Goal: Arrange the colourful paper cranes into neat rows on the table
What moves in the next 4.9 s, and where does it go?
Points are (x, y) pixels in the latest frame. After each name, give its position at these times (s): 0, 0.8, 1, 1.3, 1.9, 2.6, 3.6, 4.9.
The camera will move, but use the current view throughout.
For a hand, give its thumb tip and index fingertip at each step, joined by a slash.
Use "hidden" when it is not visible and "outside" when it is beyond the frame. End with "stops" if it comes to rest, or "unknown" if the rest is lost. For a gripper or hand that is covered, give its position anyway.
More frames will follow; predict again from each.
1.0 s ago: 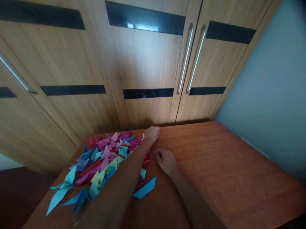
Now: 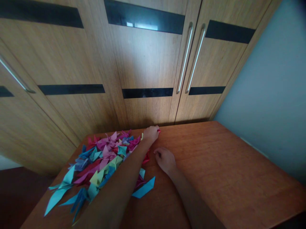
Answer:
red paper crane: (146, 159) (146, 159) (146, 159) (146, 159) (146, 159) (145, 162) (147, 148) hidden
left hand: (159, 133)/(157, 130) (153, 193)/(154, 200) (156, 203)/(157, 208) (153, 199)/(155, 202) (149, 190)/(152, 193) (140, 173)/(142, 163) (143, 152)/(145, 151) (167, 132)/(166, 129)
right hand: (158, 154)/(154, 153) (156, 157)/(153, 157) (156, 157)/(153, 154) (155, 158)/(152, 154) (152, 159)/(150, 162) (151, 161)/(149, 163) (155, 158)/(152, 160) (155, 156)/(152, 156)

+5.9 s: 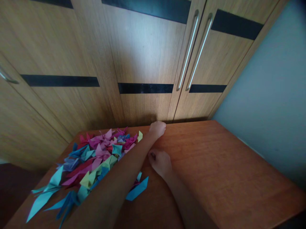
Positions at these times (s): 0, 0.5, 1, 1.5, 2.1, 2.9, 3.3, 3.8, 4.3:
red paper crane: (143, 149) (143, 149) (143, 149) (143, 149) (143, 149) (148, 145) (170, 129) (168, 127) (167, 128)
right hand: (152, 155)/(149, 156) (152, 155)/(149, 156) (152, 155)/(148, 155) (152, 155)/(149, 157) (153, 153)/(151, 144) (153, 148)/(152, 147) (173, 133)/(175, 134) (169, 131)/(172, 132) (167, 133)/(167, 132)

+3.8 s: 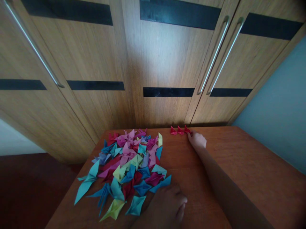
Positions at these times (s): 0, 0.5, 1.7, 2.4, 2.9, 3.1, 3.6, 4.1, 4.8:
right hand: (188, 133)/(191, 135) (186, 136)/(185, 135) (177, 138)/(176, 136) (174, 135)/(176, 135) (173, 133)/(176, 134) (177, 135)/(181, 136) (180, 135)/(184, 135) (182, 136)/(185, 137) (187, 133)/(190, 134)

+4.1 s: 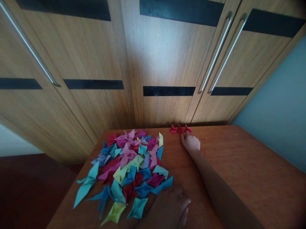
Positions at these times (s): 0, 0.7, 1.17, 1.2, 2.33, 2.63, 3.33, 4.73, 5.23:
yellow paper crane: (116, 212) (116, 212) (116, 212) (116, 212) (132, 209) (136, 208) hidden (196, 131) (193, 128)
left hand: (186, 209)/(187, 207) (187, 210)/(189, 207) (186, 211)/(189, 207) (186, 211)/(189, 208) (133, 213)/(137, 193) (137, 213)/(138, 194) unknown
right hand: (183, 135)/(186, 137) (188, 133)/(191, 133) (187, 132)/(191, 133) (187, 133)/(191, 133) (188, 148)/(188, 147) (188, 148)/(187, 147) (187, 148)/(186, 146) (197, 134)/(198, 135) (194, 131)/(195, 132)

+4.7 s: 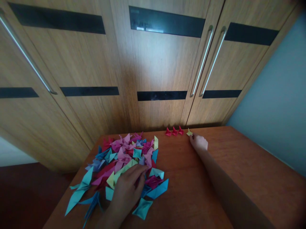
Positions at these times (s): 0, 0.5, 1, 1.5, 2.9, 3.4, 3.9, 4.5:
turquoise paper crane: (143, 208) (143, 208) (143, 208) (143, 208) (155, 173) (157, 168) (157, 168) (199, 136)
left hand: (143, 174)/(149, 169) (144, 176)/(151, 170) (144, 176)/(150, 170) (141, 173)/(146, 167) (144, 175)/(146, 171) (151, 166)/(153, 163) (150, 165)/(153, 164) (150, 167)/(154, 165)
right hand: (191, 136)/(193, 138) (189, 134)/(190, 134) (188, 133)/(191, 135) (190, 137)/(193, 139) (176, 154)/(174, 156) (164, 165)/(162, 166) (164, 167)/(161, 167) (202, 139)/(203, 140)

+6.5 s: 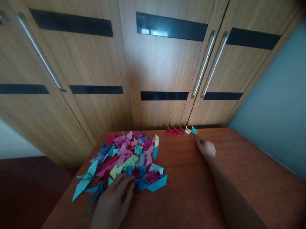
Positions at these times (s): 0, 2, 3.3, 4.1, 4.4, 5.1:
dark red paper crane: hidden (129, 182) (203, 135) (200, 130) stops
left hand: (133, 184)/(137, 179) (116, 200)/(121, 190) (156, 164)/(161, 162) (150, 172)/(158, 168) (150, 172)/(158, 168) (139, 167)/(143, 162)
right hand: (198, 140)/(199, 143) (197, 143)/(197, 144) (206, 137)/(206, 138) (202, 132)/(204, 133) (202, 132)/(205, 133) (209, 136)/(211, 136)

